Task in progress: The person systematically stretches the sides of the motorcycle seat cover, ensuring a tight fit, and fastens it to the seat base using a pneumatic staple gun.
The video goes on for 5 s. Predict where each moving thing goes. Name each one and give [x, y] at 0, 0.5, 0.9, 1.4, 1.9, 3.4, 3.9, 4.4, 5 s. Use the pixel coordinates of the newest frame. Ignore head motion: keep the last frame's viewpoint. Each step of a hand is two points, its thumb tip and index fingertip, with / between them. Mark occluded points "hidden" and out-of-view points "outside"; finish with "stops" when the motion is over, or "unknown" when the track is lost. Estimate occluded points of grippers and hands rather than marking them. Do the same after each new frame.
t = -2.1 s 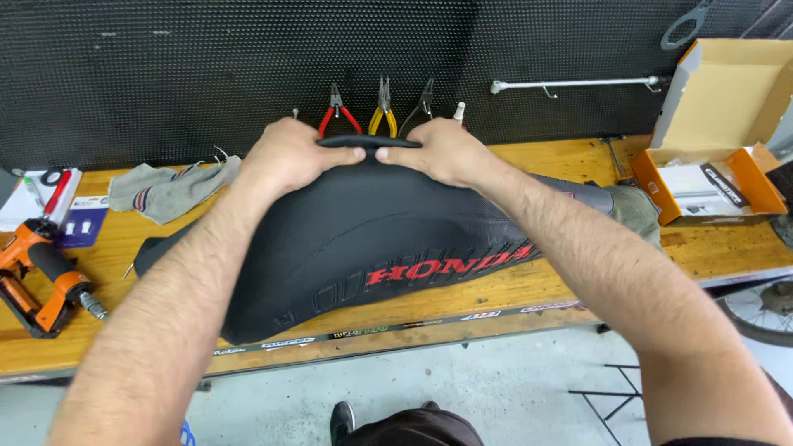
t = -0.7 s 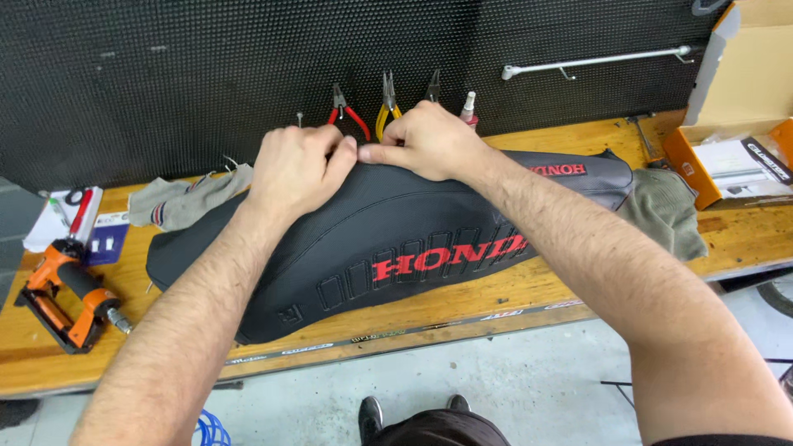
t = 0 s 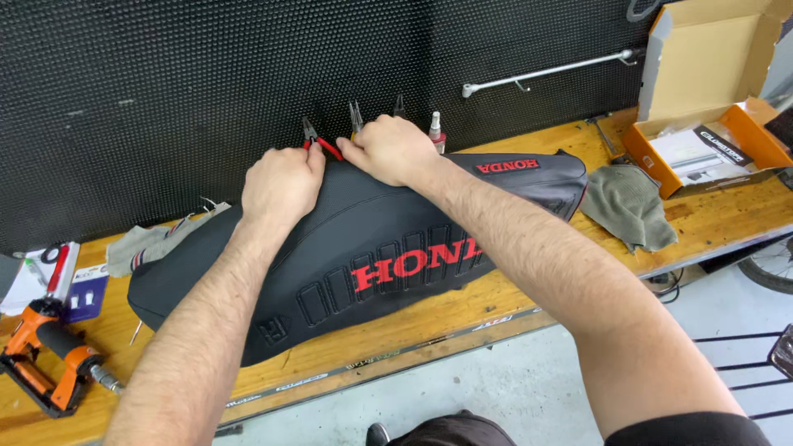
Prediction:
black Honda motorcycle seat with cover: [357, 243] [354, 241] [357, 239] [358, 256] [360, 262] [372, 275] [372, 254] [365, 253] [364, 264]
left hand: [316, 150]/[309, 176] [322, 159]/[307, 180] [359, 177]/[311, 183] [363, 196]/[317, 198] [352, 208]/[311, 204] [369, 248]/[334, 202] [335, 205]/[321, 197] [311, 191]/[304, 189] [329, 181]/[298, 192]
right hand: [337, 147]/[367, 167] [334, 145]/[363, 169] [330, 151]/[366, 173] [354, 186]/[372, 184] [351, 228]/[380, 220] [367, 236]/[384, 197] [379, 194]/[385, 187] [376, 178]/[385, 175] [350, 182]/[377, 184]

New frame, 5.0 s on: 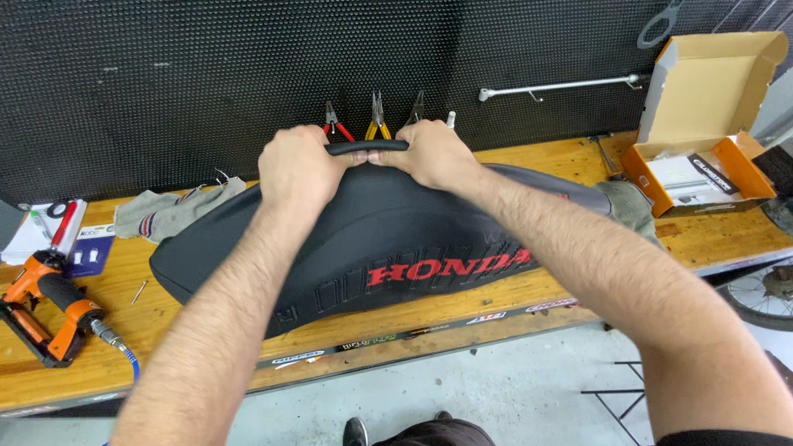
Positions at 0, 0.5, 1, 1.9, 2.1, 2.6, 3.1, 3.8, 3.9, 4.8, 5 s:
black Honda motorcycle seat with cover: [378, 242] [376, 247] [375, 248] [372, 230] [373, 227] [380, 217] [377, 219] [376, 230] [376, 243] [400, 254] [394, 267]
left hand: [355, 158]/[325, 166] [367, 192]/[329, 179] [364, 196]/[333, 189] [365, 132]/[344, 163] [361, 132]/[342, 162] [355, 124]/[336, 150] [355, 119]/[336, 147] [230, 256]/[241, 255] [204, 352]/[233, 342] [325, 244]/[309, 243] [333, 265]/[319, 267]
right hand: [374, 163]/[399, 168] [365, 189]/[380, 183] [361, 215]/[383, 186] [372, 139]/[396, 164] [372, 141]/[399, 167] [362, 145]/[387, 157] [360, 177]/[389, 162] [374, 187]/[414, 180] [377, 204]/[426, 193] [499, 229]/[482, 255] [484, 241]/[471, 267]

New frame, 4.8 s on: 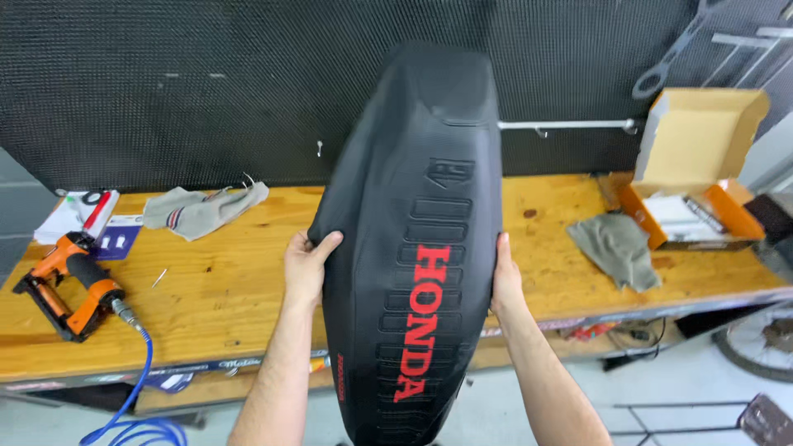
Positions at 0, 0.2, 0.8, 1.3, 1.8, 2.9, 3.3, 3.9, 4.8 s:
black Honda motorcycle seat with cover: [411, 254] [404, 268] [395, 260] [393, 257] [398, 259] [395, 259] [392, 279] [399, 263] [396, 271]
left hand: [344, 237]/[329, 236] [348, 259]/[335, 261] [316, 248]/[311, 275] [313, 246]/[314, 266] [346, 266]/[331, 282] [316, 259]/[317, 279] [315, 264]/[312, 291] [328, 275]/[322, 300] [324, 283]/[332, 304]
right hand: [504, 238]/[487, 263] [489, 251]/[476, 276] [480, 248]/[467, 273] [476, 248]/[465, 274] [479, 249]/[469, 276] [475, 258]/[485, 266] [357, 248]/[353, 232] [317, 276]/[326, 256] [314, 277]/[321, 253]

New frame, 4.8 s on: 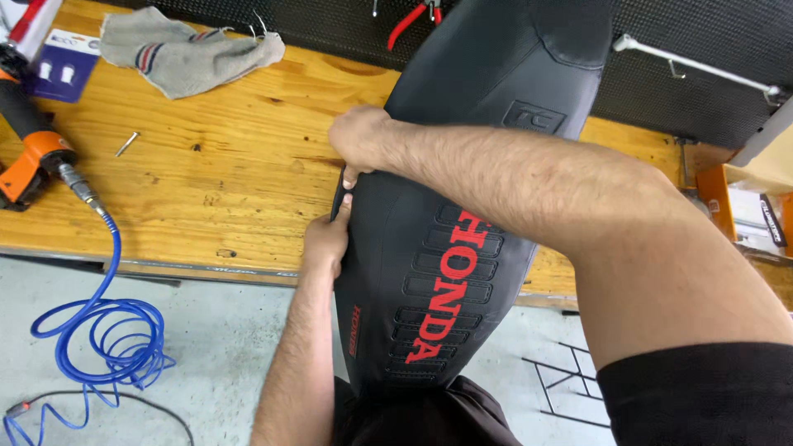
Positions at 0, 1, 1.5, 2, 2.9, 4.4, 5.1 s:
black Honda motorcycle seat with cover: [446, 211] [452, 206] [457, 204] [447, 205] [450, 199] [452, 212] [467, 199]
left hand: [353, 201]/[355, 225] [365, 202]/[356, 208] [368, 207]/[329, 209] [362, 201]/[352, 217] [357, 193]/[340, 202] [350, 192]/[352, 210] [363, 217]/[366, 218]
right hand: [346, 196]/[360, 166] [344, 187]/[349, 160] [365, 178]/[367, 147] [359, 178]/[348, 158] [351, 172]/[362, 146] [358, 179]/[358, 143] [294, 171]/[306, 161]

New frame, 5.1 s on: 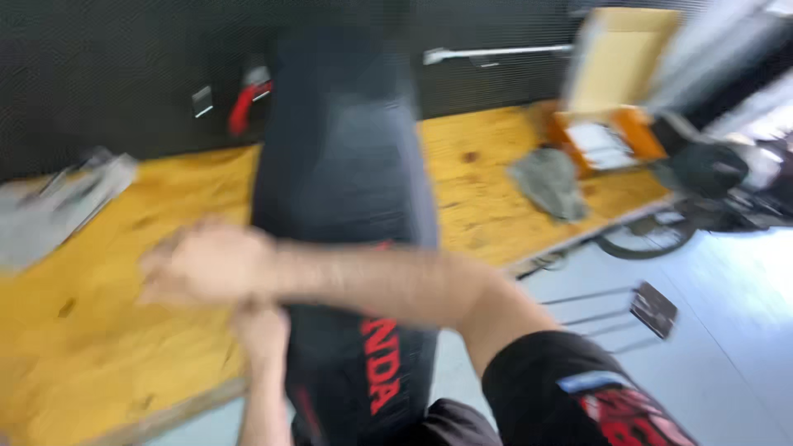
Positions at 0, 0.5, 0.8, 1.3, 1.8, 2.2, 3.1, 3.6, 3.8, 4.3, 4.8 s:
black Honda motorcycle seat with cover: [353, 235] [354, 224] [379, 202] [232, 259] [224, 263] [238, 277] [151, 290] [159, 288] [170, 297] [177, 302] [181, 303]
right hand: [144, 301]/[158, 283] [443, 293]/[443, 275] [453, 308]/[427, 289] [364, 286]/[316, 295] [293, 319]/[278, 335] outside outside outside outside outside [186, 424]/outside

